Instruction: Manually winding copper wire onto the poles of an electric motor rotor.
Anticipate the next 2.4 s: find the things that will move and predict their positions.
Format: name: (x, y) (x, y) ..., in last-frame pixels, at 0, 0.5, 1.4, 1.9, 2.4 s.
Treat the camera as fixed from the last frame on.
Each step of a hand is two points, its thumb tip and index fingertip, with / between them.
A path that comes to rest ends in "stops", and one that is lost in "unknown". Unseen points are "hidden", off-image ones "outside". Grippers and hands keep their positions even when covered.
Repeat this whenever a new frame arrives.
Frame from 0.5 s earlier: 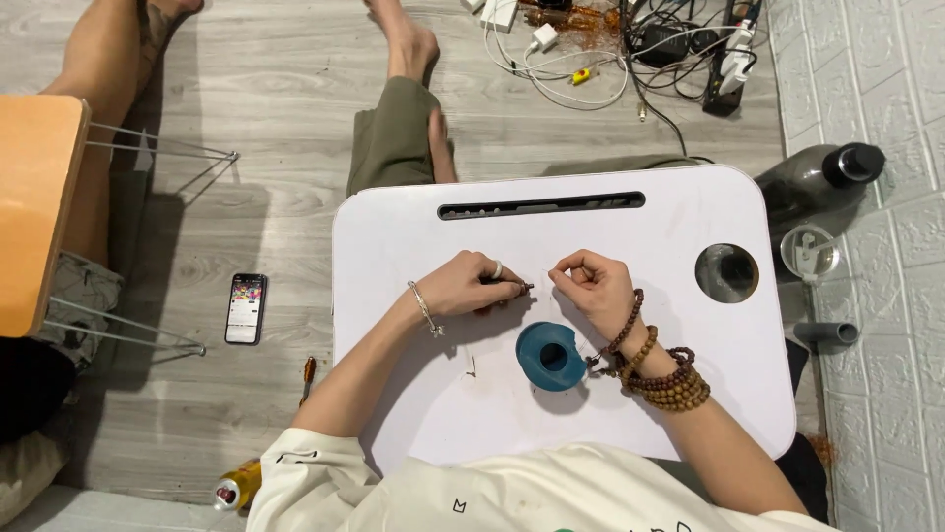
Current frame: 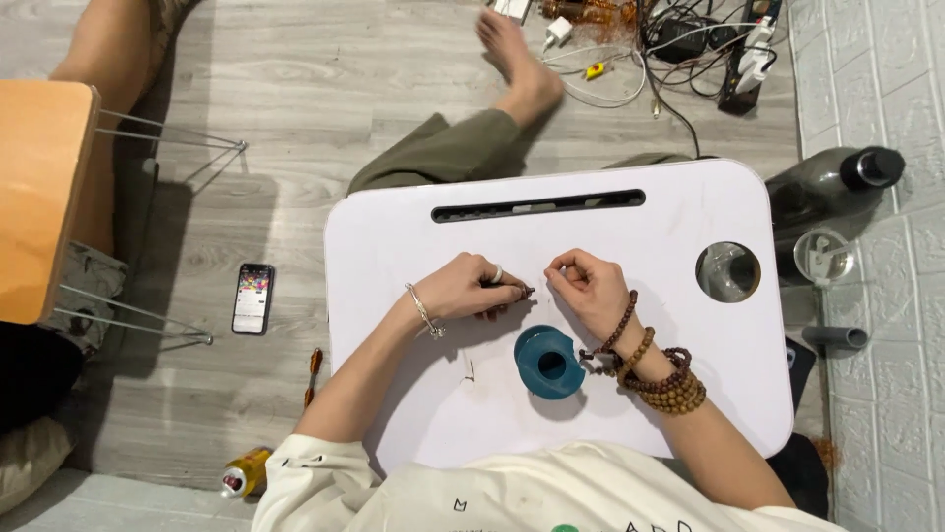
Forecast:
small motor rotor: (515, 291) (510, 283) (486, 257) (512, 296) (505, 286)
blue wire spool: (549, 362) (549, 362) (549, 362) (532, 341) (524, 326)
thin copper wire strand: (545, 278) (556, 241) (579, 252) hidden hidden
left hand: (515, 294)/(521, 290) (511, 288)/(517, 280) (509, 274)/(515, 256) (537, 329)/(532, 290) (528, 295)/(535, 258)
right hand: (549, 274)/(552, 272) (555, 223)/(558, 223) (604, 187)/(597, 193) (642, 171)/(640, 168) (696, 159)/(695, 160)

